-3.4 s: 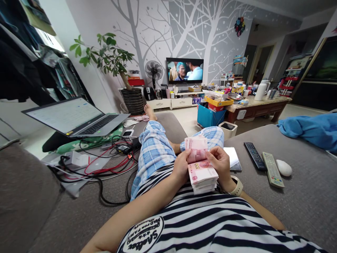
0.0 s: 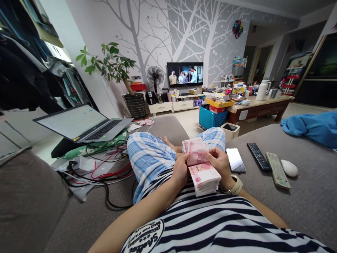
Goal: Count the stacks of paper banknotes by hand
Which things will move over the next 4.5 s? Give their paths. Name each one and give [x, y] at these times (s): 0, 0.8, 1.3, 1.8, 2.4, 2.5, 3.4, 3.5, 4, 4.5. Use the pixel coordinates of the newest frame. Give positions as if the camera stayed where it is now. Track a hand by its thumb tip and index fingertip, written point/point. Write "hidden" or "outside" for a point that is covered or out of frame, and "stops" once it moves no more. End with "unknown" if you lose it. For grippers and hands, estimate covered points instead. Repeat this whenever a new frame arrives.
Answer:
right hand: [204, 152]/[208, 157] [207, 152]/[211, 157] [209, 155]/[209, 158] [211, 151]/[212, 156] [208, 151]/[210, 158] stops

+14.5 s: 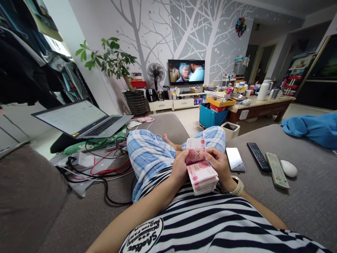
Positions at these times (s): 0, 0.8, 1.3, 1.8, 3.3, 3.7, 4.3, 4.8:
stack of paper banknotes: [201, 167] [201, 167] [200, 174] [180, 145] [188, 155] [192, 156] [189, 156] [187, 153]
right hand: [205, 153]/[204, 157] [204, 153]/[203, 156] [209, 155]/[204, 156] [186, 153]/[180, 146] [191, 144]/[183, 147] [195, 146]/[182, 150] [195, 145]/[182, 146] [185, 149]/[185, 149]

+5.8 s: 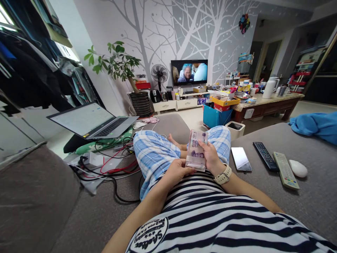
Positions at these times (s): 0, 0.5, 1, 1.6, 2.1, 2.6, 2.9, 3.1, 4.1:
stack of paper banknotes: [197, 151] [196, 149] [200, 146] [200, 146] [200, 146] [199, 147] [197, 147] [195, 149] [202, 144]
left hand: [197, 169]/[195, 170] [196, 166]/[195, 165] [200, 166]/[191, 147] [199, 168]/[190, 153] [198, 167]/[191, 152] [198, 164]/[187, 151] [198, 166]/[194, 163] [199, 168]/[195, 172] [197, 167]/[196, 149]
right hand: [197, 141]/[197, 141] [197, 149]/[187, 150] [197, 144]/[191, 144] [198, 145]/[191, 147] [198, 145]/[191, 147] [199, 143]/[192, 138] [197, 145]/[191, 140] [194, 149]/[190, 148] [207, 138]/[205, 136]

